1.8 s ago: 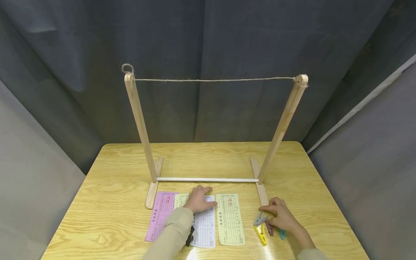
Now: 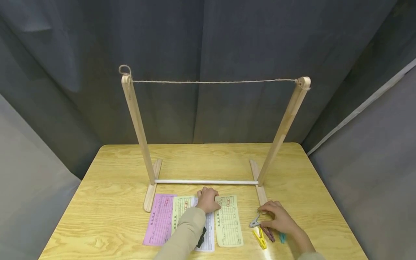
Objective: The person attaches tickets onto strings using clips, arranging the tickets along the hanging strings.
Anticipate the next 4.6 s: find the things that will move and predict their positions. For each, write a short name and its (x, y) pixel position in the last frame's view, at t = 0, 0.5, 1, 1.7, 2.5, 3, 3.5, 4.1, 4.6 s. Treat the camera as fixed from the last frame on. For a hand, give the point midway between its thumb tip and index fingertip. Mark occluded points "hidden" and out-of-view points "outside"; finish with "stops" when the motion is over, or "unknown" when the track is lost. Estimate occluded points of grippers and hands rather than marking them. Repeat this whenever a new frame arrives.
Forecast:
pale yellow ticket: (228, 220) (227, 220) (228, 220) (229, 217) (223, 200) (213, 195) (200, 181) (184, 161) (174, 144)
gray clip: (255, 222) (255, 221) (255, 221) (258, 225) (258, 213) (255, 204) (249, 198) (243, 187) (234, 168)
left hand: (225, 201) (226, 201) (228, 200) (230, 200) (222, 191) (212, 187) (200, 175) (179, 152) (168, 135)
right hand: (263, 215) (261, 218) (262, 219) (264, 220) (265, 204) (260, 201) (255, 194) (253, 184) (243, 165)

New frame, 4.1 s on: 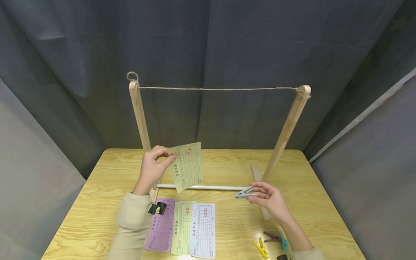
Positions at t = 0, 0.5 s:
pale yellow ticket: (187, 165) (178, 149)
gray clip: (244, 193) (235, 174)
left hand: (182, 156) (172, 140)
right hand: (254, 190) (245, 171)

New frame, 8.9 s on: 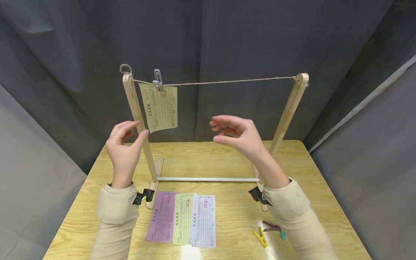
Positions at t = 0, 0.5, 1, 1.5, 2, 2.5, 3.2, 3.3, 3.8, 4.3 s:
maroon clip: (271, 227) (271, 227) (271, 227) (271, 227) (271, 227) (271, 227) (271, 227) (271, 227) (273, 224) (270, 214)
left hand: (151, 126) (172, 148) (196, 171) (206, 190) (209, 196) (209, 199) (207, 203) stops
right hand: (220, 130) (234, 149) (250, 169) (262, 191) (271, 210) (272, 221) (271, 226) (271, 227) (271, 224) (272, 214)

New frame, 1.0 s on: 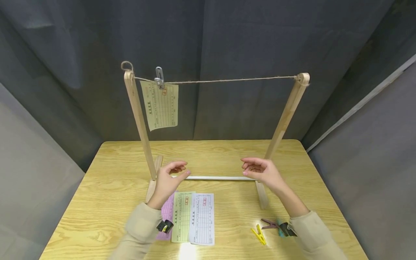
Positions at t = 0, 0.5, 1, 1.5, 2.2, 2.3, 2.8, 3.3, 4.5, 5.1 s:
white ticket: (202, 219) (202, 219) (202, 219) (202, 219) (203, 219) (203, 219) (204, 219) (206, 215) (209, 198) (210, 179)
maroon clip: (269, 225) (269, 225) (269, 225) (269, 225) (269, 225) (269, 225) (269, 220) (266, 210) (259, 202) (256, 192)
left hand: (195, 167) (205, 185) (208, 191) (207, 193) (205, 197) (204, 197) (203, 200) (203, 197) (208, 187) (208, 171)
right hand: (248, 166) (259, 187) (267, 205) (267, 216) (266, 220) (266, 221) (266, 218) (268, 209) (261, 197) (260, 188)

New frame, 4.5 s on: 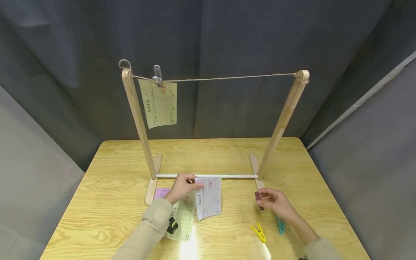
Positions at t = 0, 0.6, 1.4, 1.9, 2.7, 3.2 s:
white ticket: (209, 196) (209, 178) (199, 158) (197, 144) (199, 130) (200, 123)
maroon clip: (259, 200) (256, 190) (250, 166) (244, 146) (231, 103) (221, 81)
left hand: (208, 185) (207, 169) (197, 144) (193, 130) (194, 115) (194, 108)
right hand: (261, 195) (259, 186) (255, 163) (249, 144) (237, 103) (226, 82)

